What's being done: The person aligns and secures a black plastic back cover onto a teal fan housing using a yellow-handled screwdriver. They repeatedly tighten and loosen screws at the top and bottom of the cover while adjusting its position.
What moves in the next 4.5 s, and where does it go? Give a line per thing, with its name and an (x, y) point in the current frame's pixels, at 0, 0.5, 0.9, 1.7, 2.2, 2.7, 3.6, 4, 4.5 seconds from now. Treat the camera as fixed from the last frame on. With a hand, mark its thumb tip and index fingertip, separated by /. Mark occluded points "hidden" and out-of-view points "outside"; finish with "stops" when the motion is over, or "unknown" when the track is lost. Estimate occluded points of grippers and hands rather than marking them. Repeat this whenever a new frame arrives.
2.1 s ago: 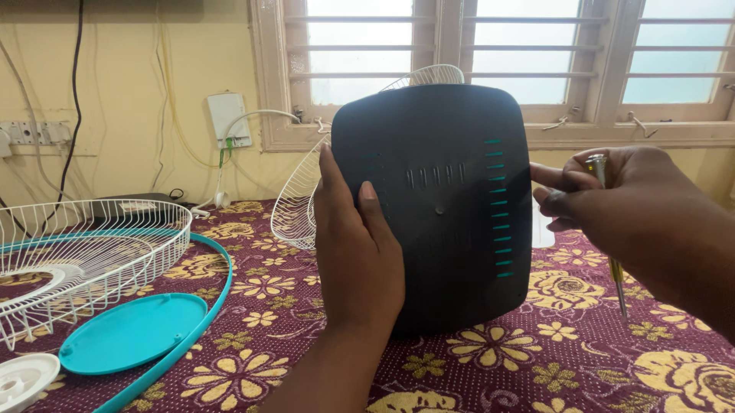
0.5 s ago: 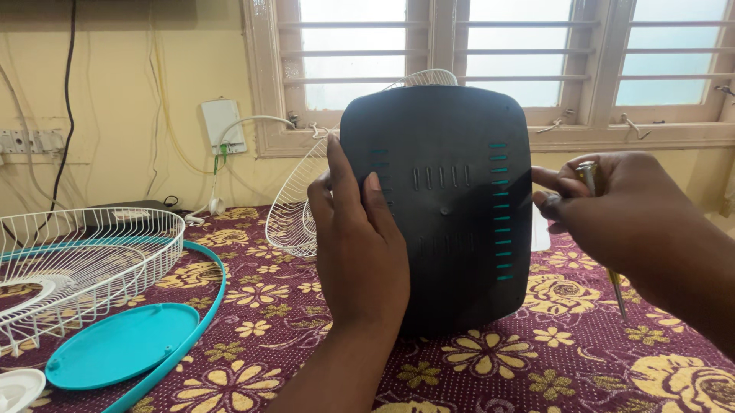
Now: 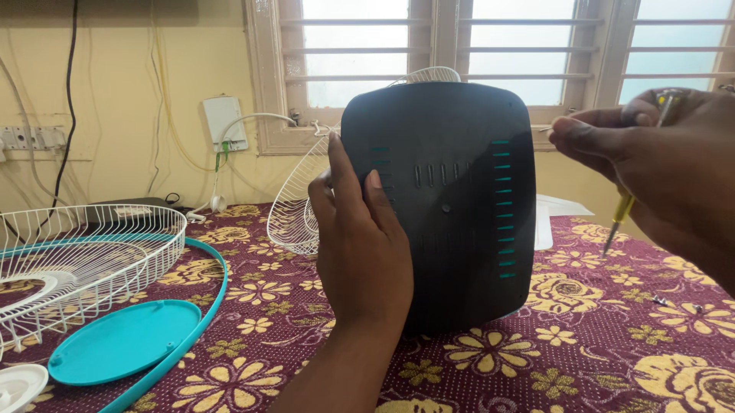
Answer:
black plastic back cover: (442, 208) (445, 210) (445, 211) (453, 217) (452, 212) (448, 201) (455, 215) stops
yellow-handled screwdriver: (637, 176) (608, 154) (592, 156) (596, 186) (629, 169) (618, 153) (621, 146) (610, 162) (607, 175)
teal fan housing with white wire grille: (307, 198) (307, 199) (306, 198) (331, 181) stops
small black rubber foot: hidden hidden (523, 116) (526, 141) (556, 118) (533, 113) (532, 115) (534, 122) (534, 121)
left hand: (374, 176)/(329, 138) (376, 177)/(333, 137) (372, 177)/(330, 135) (382, 206)/(352, 211) (371, 197)/(358, 198) (370, 191)/(353, 195) (378, 205)/(361, 204) (379, 215)/(360, 220) (380, 209)/(361, 215)
right hand: (572, 125)/(583, 134) (561, 96)/(604, 106) (543, 114)/(600, 121) (553, 144)/(600, 155) (580, 123)/(620, 142) (560, 114)/(604, 130) (560, 108)/(604, 112) (554, 122)/(605, 133) (559, 120)/(614, 135)

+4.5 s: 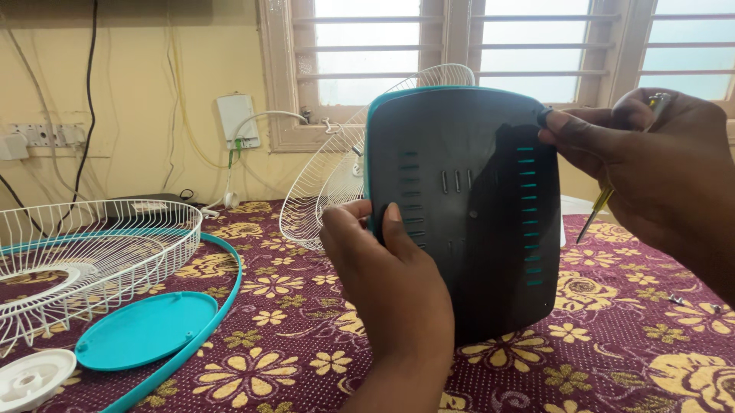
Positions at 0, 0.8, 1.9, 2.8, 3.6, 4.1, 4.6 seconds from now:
yellow-handled screwdriver: (618, 172) (612, 174) (615, 170) (608, 162) (618, 142) (630, 122) (633, 117)
small black rubber foot: (544, 118) (541, 119) (544, 116) (538, 114) (536, 112) (537, 108) (538, 105)
left hand: (390, 205)/(371, 210) (388, 194)/(359, 192) (398, 196)/(378, 187) (391, 198)/(370, 191) stops
right hand: (570, 117)/(626, 132) (563, 126)/(612, 133) (569, 117)/(609, 134) (560, 111)/(611, 124) (560, 105)/(593, 110) (554, 107)/(567, 103) (549, 108)/(572, 105)

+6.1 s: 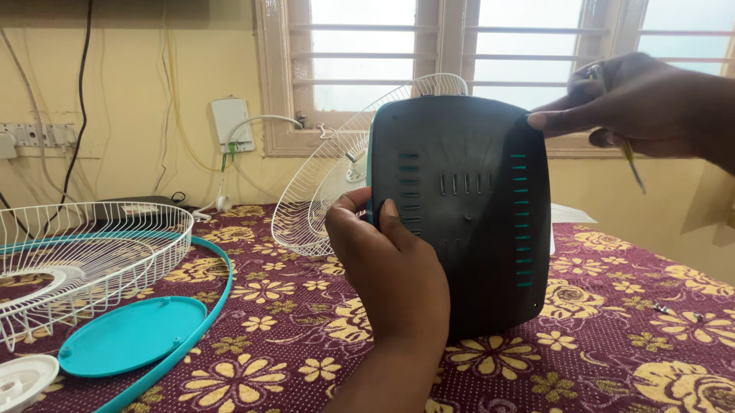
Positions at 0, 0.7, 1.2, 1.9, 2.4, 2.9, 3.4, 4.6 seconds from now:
yellow-handled screwdriver: (619, 131) (599, 148) (600, 155) (593, 163) (631, 135) (620, 84) (620, 84) (604, 95)
left hand: (387, 202)/(370, 197) (386, 200)/(367, 195) (487, 184)/(447, 126) (521, 130)/(516, 121) (525, 129)/(513, 119) (522, 125)/(516, 123) (521, 122)/(514, 125) (521, 122)/(515, 130)
right hand: (537, 127)/(564, 127) (542, 120)/(567, 119) (542, 123)/(560, 125) (542, 126)/(571, 128) (665, 67)/(641, 87) (676, 40)/(646, 73) (649, 49)/(626, 77) (648, 52)/(604, 68)

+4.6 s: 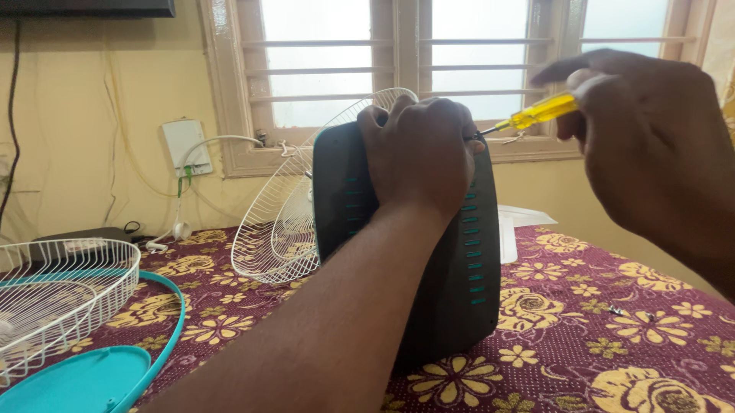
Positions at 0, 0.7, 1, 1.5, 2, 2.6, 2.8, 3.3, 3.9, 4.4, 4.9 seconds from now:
yellow-handled screwdriver: (544, 111) (547, 92) (539, 98) (534, 104) (521, 121) (543, 125) (546, 127) (550, 120) (550, 116) (549, 93) (547, 113)
right hand: (580, 69)/(543, 84) (585, 55)/(553, 57) (560, 62)/(577, 85) (526, 96)/(536, 71) (509, 107)/(569, 126) (523, 110)/(545, 109) (531, 113)/(549, 111) (537, 111)/(562, 111) (536, 98)/(565, 104) (551, 90)/(558, 76) (545, 80)/(594, 145)

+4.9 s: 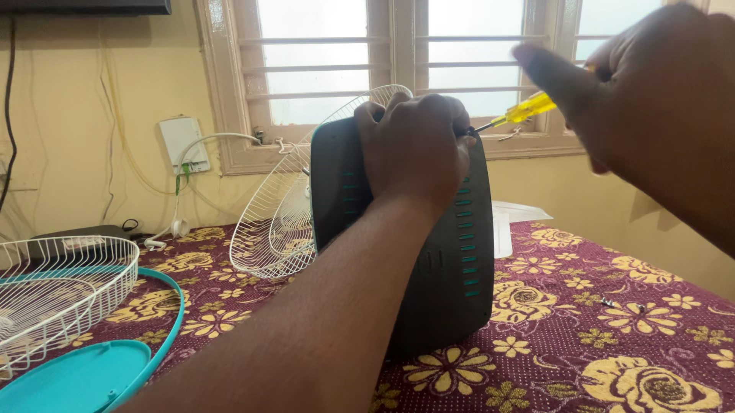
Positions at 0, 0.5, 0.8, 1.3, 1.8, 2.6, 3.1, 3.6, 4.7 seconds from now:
yellow-handled screwdriver: (537, 104) (541, 94) (526, 100) (538, 103) (531, 96) (537, 90) (549, 93) (549, 100) (607, 257)
left hand: (468, 137)/(465, 136) (466, 136)/(464, 131) (466, 137)/(466, 134) (469, 135)/(460, 138) (467, 136)/(460, 138) (483, 131)/(462, 103) (501, 122)/(497, 113) (485, 136)/(485, 101) (545, 333)/(516, 311)
right hand: (536, 71)/(583, 136) (545, 72)/(552, 74) (519, 81)/(549, 123) (566, 53)/(584, 117) (536, 67)/(573, 105) (540, 70)/(550, 66) (566, 58)/(572, 84) (602, 67)/(621, 122) (575, 282)/(561, 270)

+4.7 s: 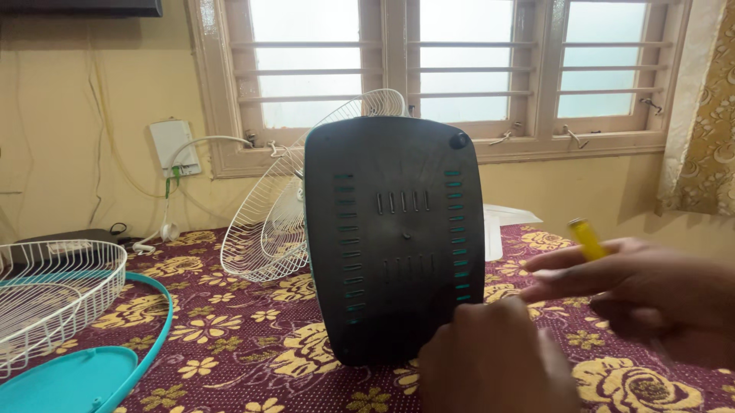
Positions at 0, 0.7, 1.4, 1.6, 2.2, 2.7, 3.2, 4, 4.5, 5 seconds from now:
yellow-handled screwdriver: (599, 262) (552, 315) (588, 311) (606, 266) (511, 336) (508, 350) (516, 349) (518, 352) (523, 351) (524, 343)
left hand: (538, 337)/(510, 315) (376, 353)/(339, 323) (365, 337)/(311, 297) (430, 320)/(379, 270) (514, 357)/(505, 375) (513, 367)/(499, 385) (516, 371)/(503, 379) (518, 374)/(505, 378) (519, 380)/(504, 382) (520, 366)/(505, 368)
right hand: (568, 287)/(555, 274) (506, 315)/(501, 307) (533, 276)/(530, 293) (570, 227)/(558, 281) (522, 261)/(518, 265) (471, 295)/(471, 290) (473, 292)/(466, 279) (478, 293)/(480, 289) (481, 289)/(484, 286) (484, 283)/(487, 282)

